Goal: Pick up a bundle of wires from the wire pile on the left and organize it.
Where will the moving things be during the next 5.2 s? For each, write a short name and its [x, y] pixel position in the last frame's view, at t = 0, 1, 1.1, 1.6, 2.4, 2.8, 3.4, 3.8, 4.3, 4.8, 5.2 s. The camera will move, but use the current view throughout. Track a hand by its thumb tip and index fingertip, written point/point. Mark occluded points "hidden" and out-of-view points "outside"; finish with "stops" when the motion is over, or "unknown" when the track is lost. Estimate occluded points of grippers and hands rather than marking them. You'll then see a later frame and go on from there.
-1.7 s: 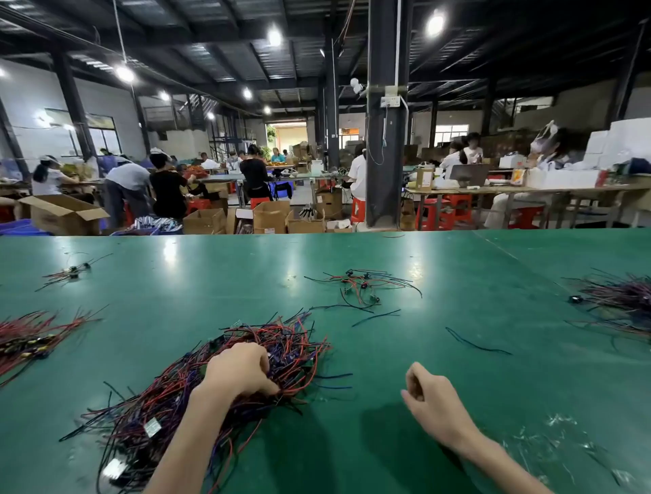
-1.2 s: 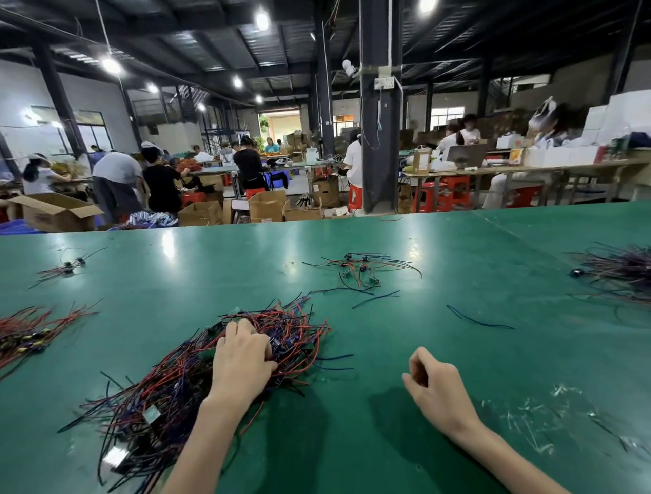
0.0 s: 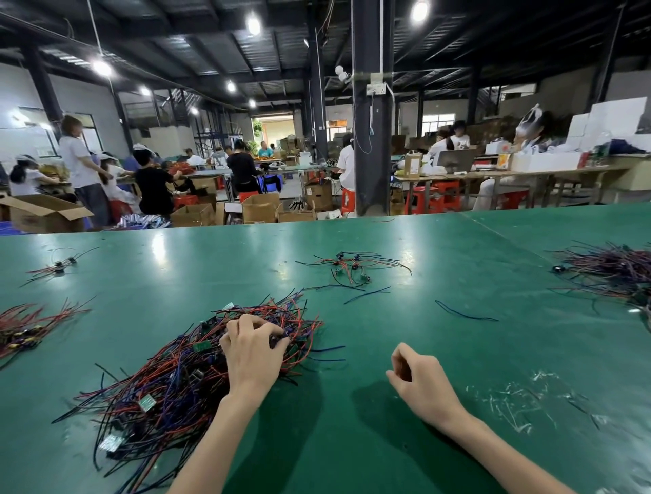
small circuit board with red, black and blue wires: [276, 339] [378, 349] [382, 350] [410, 341] [390, 370] [372, 385] [375, 397] [387, 418] [395, 422] stops
left hand: [284, 337]/[279, 334] [375, 361]/[378, 350] [369, 365]/[376, 346] [372, 387]/[374, 386] [348, 358]/[341, 386] [378, 367]/[381, 379] [388, 387]/[385, 392] [403, 409]/[396, 412] [410, 411]/[404, 416] stops
right hand: [389, 372]/[401, 375] [381, 349]/[376, 354] [383, 349]/[381, 350] [414, 333]/[417, 335] [389, 360]/[394, 363] [374, 363]/[376, 372] [374, 367]/[375, 377] [395, 347]/[406, 357] [408, 333]/[411, 344] [419, 331]/[415, 340] [419, 332]/[407, 334]

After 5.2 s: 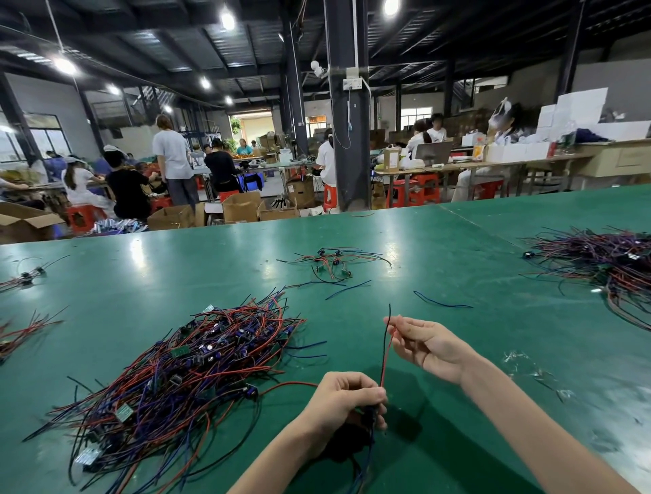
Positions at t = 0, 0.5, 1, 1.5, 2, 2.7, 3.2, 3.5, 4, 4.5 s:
small circuit board with red, black and blue wires: [371, 412] [370, 411] [359, 400] [353, 400] [351, 404] [354, 402] [359, 405] [360, 405] [357, 405] [351, 402]
left hand: [384, 397]/[379, 405] [385, 400]/[390, 404] [374, 383]/[379, 390] [369, 385]/[377, 393] [370, 393]/[379, 400] [374, 388]/[376, 400] [379, 388]/[380, 400] [380, 388]/[382, 399] [381, 391]/[379, 402] [368, 385]/[371, 396]
right hand: [394, 324]/[383, 326] [385, 330]/[376, 333] [397, 317]/[398, 323] [399, 319]/[395, 326] [398, 324]/[390, 326] [393, 317]/[394, 324] [398, 320]/[397, 326] [391, 325]/[393, 331] stops

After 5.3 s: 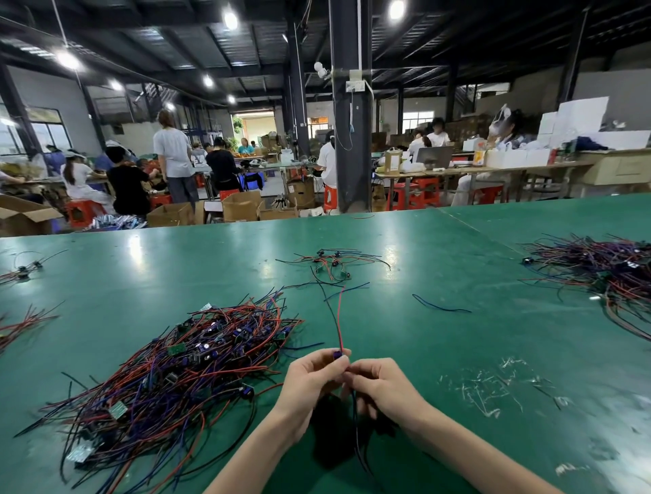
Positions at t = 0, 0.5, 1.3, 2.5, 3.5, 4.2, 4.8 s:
small circuit board with red, black and blue wires: [339, 355] [332, 353] [313, 344] [291, 325] [274, 325] [266, 329] [270, 332]
left hand: [349, 363]/[352, 357] [345, 366]/[350, 362] [326, 354]/[326, 348] [304, 331]/[306, 326] [288, 328]/[290, 323] [282, 332]/[281, 329] [285, 337]/[286, 335]
right hand: [344, 376]/[338, 385] [340, 370]/[344, 389] [333, 386]/[334, 395] [342, 380]/[342, 393] [338, 391]/[335, 389] [338, 384]/[346, 387] [341, 386]/[347, 382]

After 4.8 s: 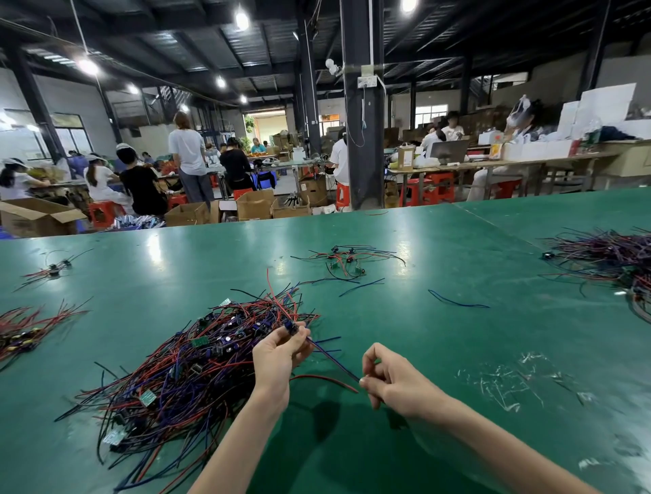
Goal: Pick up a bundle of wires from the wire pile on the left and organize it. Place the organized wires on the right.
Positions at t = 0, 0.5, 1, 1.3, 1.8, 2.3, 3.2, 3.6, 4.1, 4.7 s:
small circuit board with red, black and blue wires: [290, 326] [333, 348] [381, 319] [443, 341] [451, 341] stops
small circuit board with red, black and blue wires: hidden hidden hidden hidden hidden hidden hidden hidden [228, 241] [382, 350]
left hand: [304, 331]/[305, 329] [346, 356]/[347, 354] [363, 360]/[359, 344] [353, 359]/[357, 350] [287, 343]/[293, 322] [324, 366]/[333, 359] [235, 342]/[230, 326] [231, 338]/[228, 341] [227, 234]/[236, 226] [381, 358]/[377, 351]
right hand: [359, 379]/[366, 375] [359, 366]/[369, 377] [391, 342]/[393, 346] [460, 358]/[468, 356] [459, 350]/[463, 340] [457, 339]/[445, 327] [386, 354]/[374, 339] [386, 353]/[375, 341] [385, 352]/[374, 340] [390, 345]/[375, 342]

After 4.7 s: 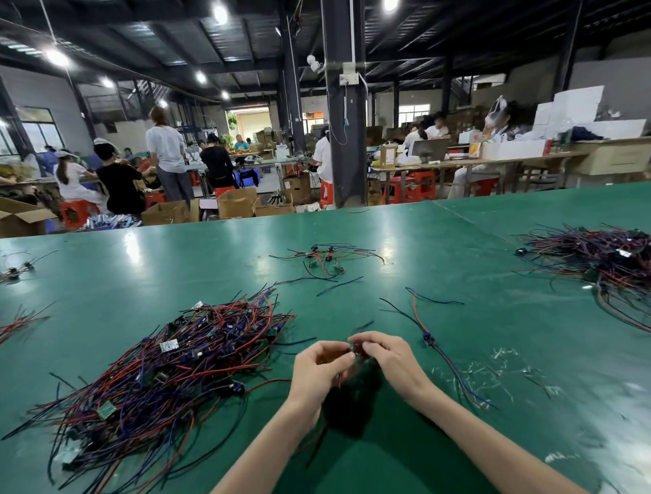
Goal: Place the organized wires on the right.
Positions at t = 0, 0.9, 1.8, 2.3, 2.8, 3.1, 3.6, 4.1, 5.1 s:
small circuit board with red, black and blue wires: [356, 350] [346, 372] [352, 367] [357, 373] [359, 381] [357, 377] [360, 378] [363, 380] [355, 392]
left hand: [354, 359]/[350, 351] [346, 349]/[352, 351] [337, 342]/[342, 343] [341, 346]/[347, 346] [349, 353]/[348, 355] [340, 340]/[345, 345] [340, 339]/[340, 348] [339, 341]/[343, 345] [302, 328]/[302, 329]
right hand: [364, 345]/[349, 343] [344, 360]/[351, 352] [341, 357]/[334, 361] [347, 361]/[337, 374] [351, 372]/[348, 389] [348, 370]/[344, 384] [349, 369]/[344, 385] [352, 370]/[347, 385] [346, 384]/[341, 399]

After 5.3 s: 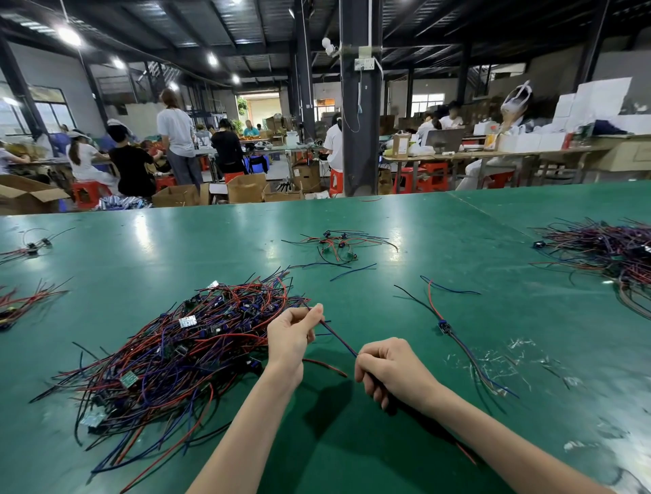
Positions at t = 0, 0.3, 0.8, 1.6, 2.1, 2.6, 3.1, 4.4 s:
left hand: [321, 307]/[314, 315] [318, 307]/[321, 309] [316, 305]/[318, 308] [307, 303]/[302, 314] [308, 300]/[300, 316] [308, 299]/[300, 314] [303, 303]/[310, 306] [299, 301]/[306, 302]
right hand: [363, 367]/[359, 382] [365, 366]/[361, 382] [364, 365]/[362, 381] [362, 362]/[360, 378] [362, 363]/[359, 378] [363, 365]/[359, 380] [361, 371]/[357, 385] [350, 385]/[332, 361]

